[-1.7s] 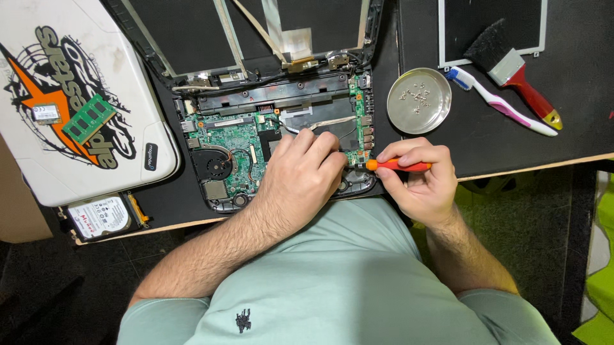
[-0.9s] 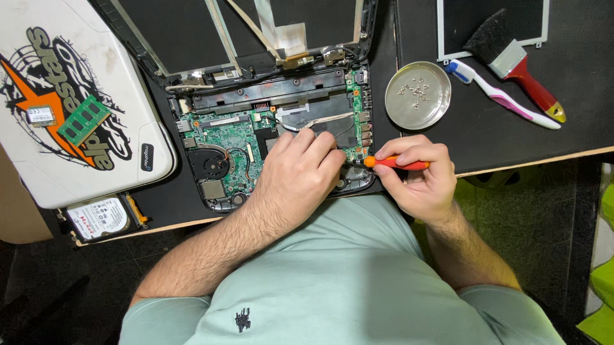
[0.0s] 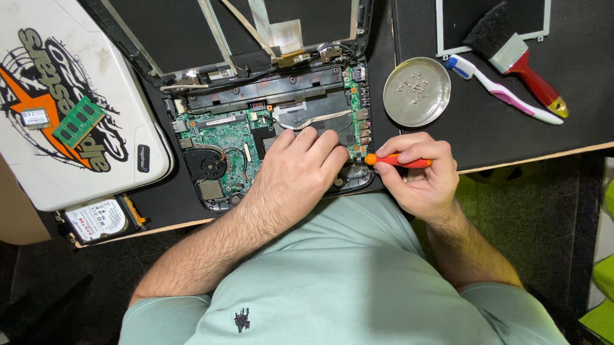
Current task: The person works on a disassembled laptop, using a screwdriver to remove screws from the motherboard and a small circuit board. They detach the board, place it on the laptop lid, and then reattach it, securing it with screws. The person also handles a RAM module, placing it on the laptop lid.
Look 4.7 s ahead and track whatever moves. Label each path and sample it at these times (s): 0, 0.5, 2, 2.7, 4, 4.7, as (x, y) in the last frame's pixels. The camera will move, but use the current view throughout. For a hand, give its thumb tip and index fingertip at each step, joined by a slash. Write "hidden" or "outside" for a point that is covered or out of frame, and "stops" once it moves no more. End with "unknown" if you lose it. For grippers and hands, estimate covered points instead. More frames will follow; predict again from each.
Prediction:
left hand: (335, 152)/(330, 161) (333, 153)/(328, 164) (335, 157)/(328, 168) (314, 164)/(316, 159) (344, 157)/(339, 161) (346, 153)/(341, 161)
right hand: (376, 161)/(402, 162) (374, 161)/(397, 160) (374, 158)/(400, 159) (386, 159)/(417, 159) (379, 161)/(407, 166) (382, 159)/(410, 166)

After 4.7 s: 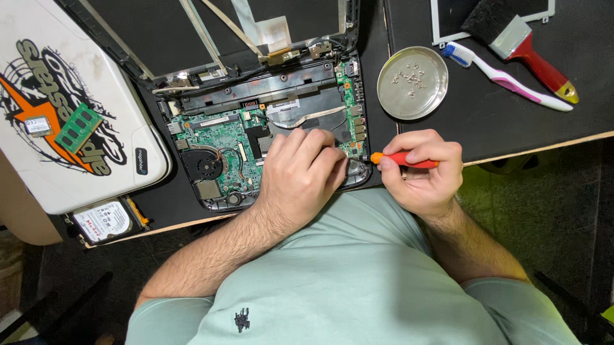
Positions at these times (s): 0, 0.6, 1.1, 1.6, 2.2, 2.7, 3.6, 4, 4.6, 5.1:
left hand: (342, 150)/(337, 158) (341, 154)/(338, 157) (341, 156)/(338, 157) (342, 156)/(337, 157) (341, 157)/(339, 158) (340, 157)/(337, 157) (341, 155)/(335, 159) (341, 158)/(336, 158) (287, 182)/(277, 185) (281, 164)/(286, 153)
right hand: (378, 155)/(407, 161) (390, 150)/(419, 150) (387, 147)/(417, 142) (389, 146)/(415, 143) (387, 145)/(415, 142) (387, 145)/(414, 143) (388, 144)/(417, 143) (388, 144)/(416, 144) (389, 149)/(428, 151) (386, 151)/(425, 151)

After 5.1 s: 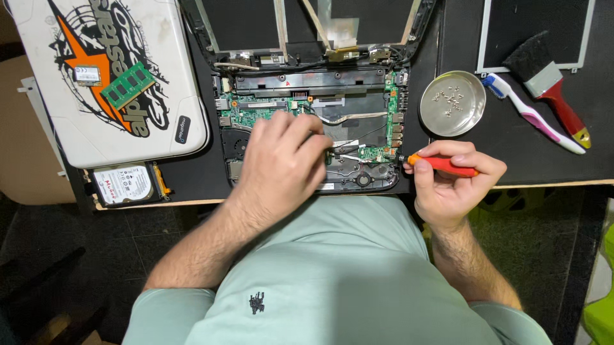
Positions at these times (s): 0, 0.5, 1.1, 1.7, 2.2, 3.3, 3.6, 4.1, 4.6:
red and orange screwdriver: (435, 164) (431, 163) (413, 163) stops
left hand: (318, 154)/(327, 143) (328, 134)/(324, 137) (305, 148)/(314, 144) (315, 142)/(315, 140) (318, 160)/(323, 158) (307, 163)/(313, 169) (311, 163)/(319, 161) (304, 156)/(312, 165) (306, 161)/(314, 161)
right hand: (421, 158)/(460, 162) (417, 160)/(455, 162) (394, 158)/(423, 174) (398, 152)/(418, 168) (401, 154)/(419, 167) (398, 155)/(422, 165) (399, 156)/(421, 165) stops

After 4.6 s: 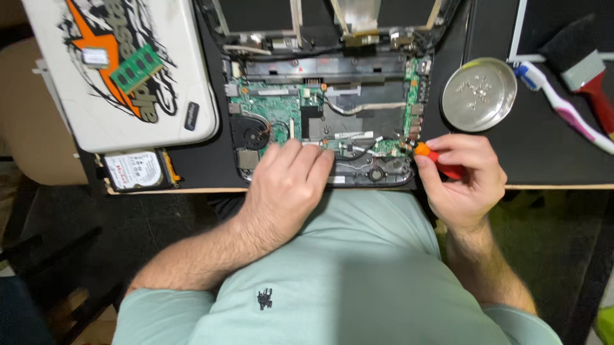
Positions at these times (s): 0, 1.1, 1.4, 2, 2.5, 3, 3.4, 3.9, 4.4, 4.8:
red and orange screwdriver: (432, 156) (432, 157) (430, 158) (379, 103) (370, 117) stops
left hand: (317, 153)/(325, 154) (329, 158)/(330, 159) (339, 157)/(331, 159) (350, 170)/(343, 152) (352, 171)/(341, 151) (352, 168)/(336, 151) (353, 169)/(338, 151) stops
right hand: (420, 152)/(443, 160) (415, 150)/(440, 161) (412, 154)/(444, 160) (363, 108)/(388, 85) (349, 131)/(378, 100) (347, 133)/(377, 102) stops

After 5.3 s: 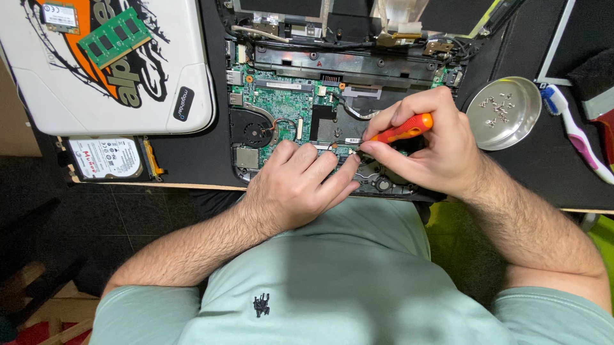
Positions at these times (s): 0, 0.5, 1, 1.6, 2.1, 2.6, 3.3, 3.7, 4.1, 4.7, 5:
red and orange screwdriver: (391, 134) (391, 135) (391, 135) (392, 135) (392, 136) (392, 135) (390, 137) (400, 133) (388, 159) (375, 121) (381, 110)
left hand: (361, 181)/(353, 159) (362, 179)/(352, 159) (361, 180)/(352, 158) (361, 180)/(352, 158) (361, 180)/(352, 157) (361, 179)/(351, 158) (359, 178)/(352, 158) (358, 178)/(353, 160) (354, 182)/(347, 159) (349, 176)/(338, 165) (347, 172)/(337, 162)
right hand: (363, 145)/(404, 121) (364, 147)/(404, 122) (365, 147)/(405, 122) (365, 145)/(406, 123) (365, 143)/(405, 123) (365, 146)/(405, 123) (363, 146)/(402, 124) (372, 142)/(416, 115) (381, 157)/(379, 151) (385, 117)/(372, 96) (361, 149)/(373, 144)

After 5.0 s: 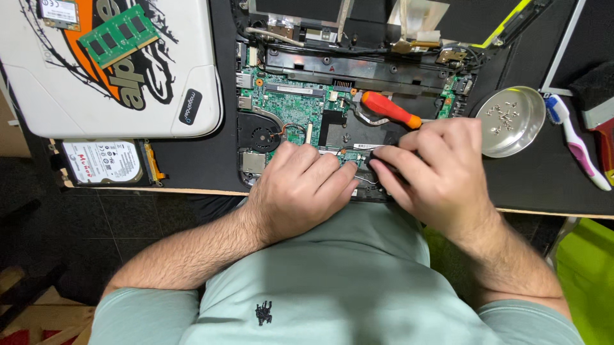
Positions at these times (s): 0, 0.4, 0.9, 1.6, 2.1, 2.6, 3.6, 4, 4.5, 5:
red and orange screwdriver: (398, 113) (398, 113) (398, 113) (398, 113) (398, 113) (394, 117) (407, 154) (413, 158) (408, 158) (408, 159)
right hand: (372, 155)/(385, 150) (365, 154)/(372, 157) (367, 149)/(376, 158) (364, 151)/(374, 157) (365, 151)/(373, 158) (388, 122)/(400, 108) (382, 160)/(418, 145) (384, 164)/(424, 149) (380, 165)/(414, 149) (379, 167)/(414, 151)

